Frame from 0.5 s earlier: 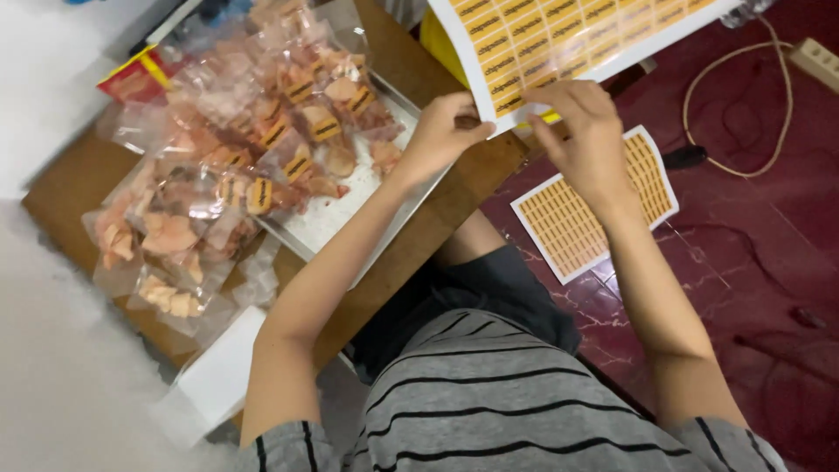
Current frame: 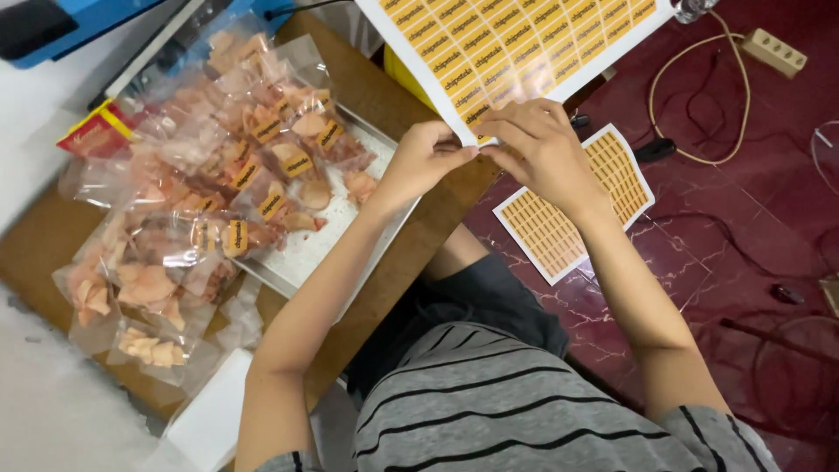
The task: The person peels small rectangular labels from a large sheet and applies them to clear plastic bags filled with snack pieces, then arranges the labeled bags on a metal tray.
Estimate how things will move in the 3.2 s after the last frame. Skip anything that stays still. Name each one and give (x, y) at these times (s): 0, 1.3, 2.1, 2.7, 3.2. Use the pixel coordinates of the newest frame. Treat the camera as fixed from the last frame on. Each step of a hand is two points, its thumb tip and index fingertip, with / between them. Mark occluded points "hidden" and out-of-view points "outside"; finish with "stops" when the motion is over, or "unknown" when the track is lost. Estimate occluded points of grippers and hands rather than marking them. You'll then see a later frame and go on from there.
large sheet of yellow labels: (511, 46) outside outside outside outside
left hand: (483, 150)/(474, 139) (544, 132)/(546, 98) (493, 130)/(492, 130) (471, 115)/(470, 120) (459, 113)/(467, 106)
right hand: (478, 147)/(477, 127) (543, 125)/(541, 115) (488, 136)/(485, 121) (467, 115)/(456, 106) (462, 108)/(453, 98)

